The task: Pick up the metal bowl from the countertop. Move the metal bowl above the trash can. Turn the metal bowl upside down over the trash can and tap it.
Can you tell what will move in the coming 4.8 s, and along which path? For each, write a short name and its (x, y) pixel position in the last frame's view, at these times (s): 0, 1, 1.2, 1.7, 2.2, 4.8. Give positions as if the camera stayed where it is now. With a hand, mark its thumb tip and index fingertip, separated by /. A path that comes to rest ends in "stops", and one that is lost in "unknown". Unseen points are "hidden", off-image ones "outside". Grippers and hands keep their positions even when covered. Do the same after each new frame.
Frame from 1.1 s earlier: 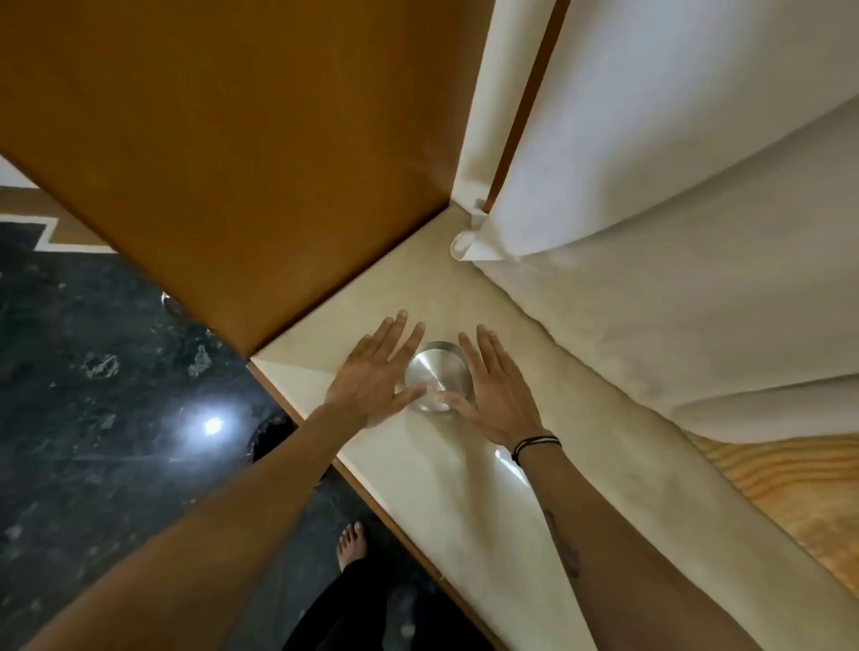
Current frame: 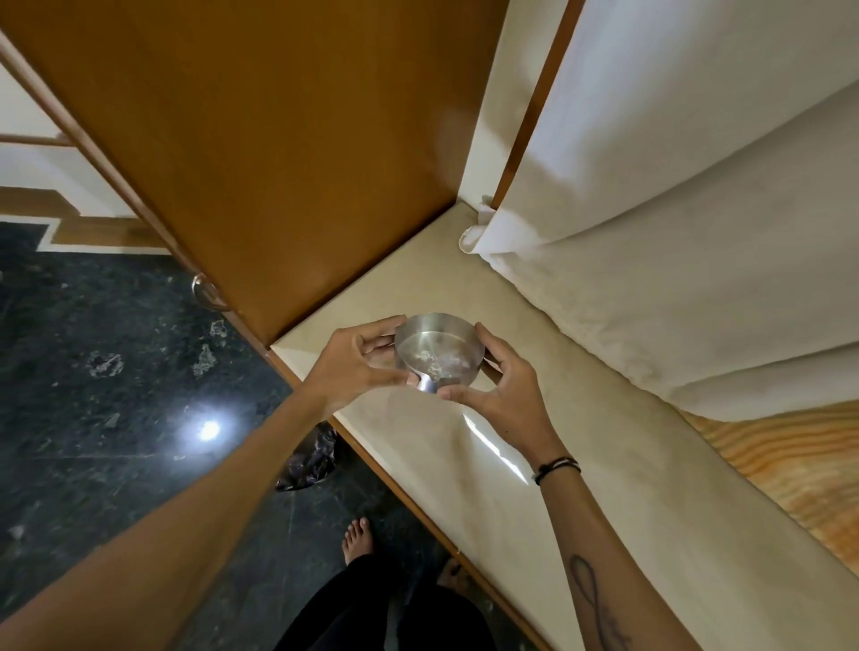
round metal bowl: (439, 352) (232, 462) (225, 476) (274, 463) (287, 450) (291, 452)
left hand: (411, 387)/(407, 323) (201, 511)/(193, 450) (198, 518)/(195, 469) (252, 493)/(249, 457) (267, 444)/(271, 447) (271, 438)/(282, 444)
right hand: (439, 395)/(475, 329) (229, 501)/(255, 426) (221, 510)/(246, 448) (276, 480)/(295, 445) (293, 430)/(300, 445) (290, 483)/(282, 435)

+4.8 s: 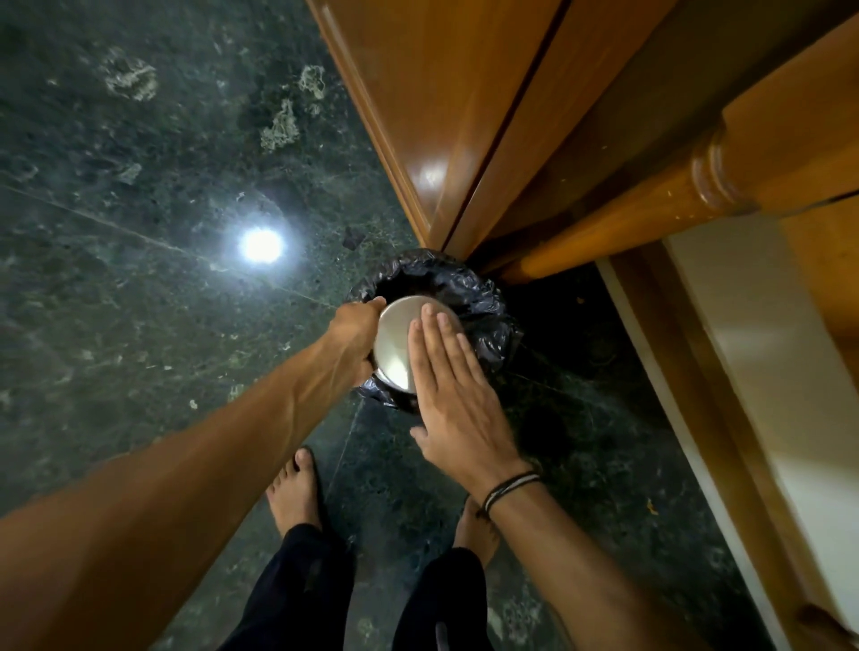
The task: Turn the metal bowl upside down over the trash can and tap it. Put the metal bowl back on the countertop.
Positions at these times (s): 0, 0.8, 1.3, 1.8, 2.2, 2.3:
round metal bowl: (415, 344) (411, 338) (426, 329) (425, 336) (447, 332) (455, 327)
left hand: (380, 300)/(392, 317) (379, 305)/(392, 316) (384, 306)/(401, 309) (385, 294)/(396, 308) (362, 210)/(405, 259) (335, 118)/(411, 214)
right hand: (407, 408)/(426, 312) (409, 417)/(438, 323) (415, 403)/(423, 320) (407, 382)/(457, 287) (573, 206)/(480, 312) (719, 96)/(487, 290)

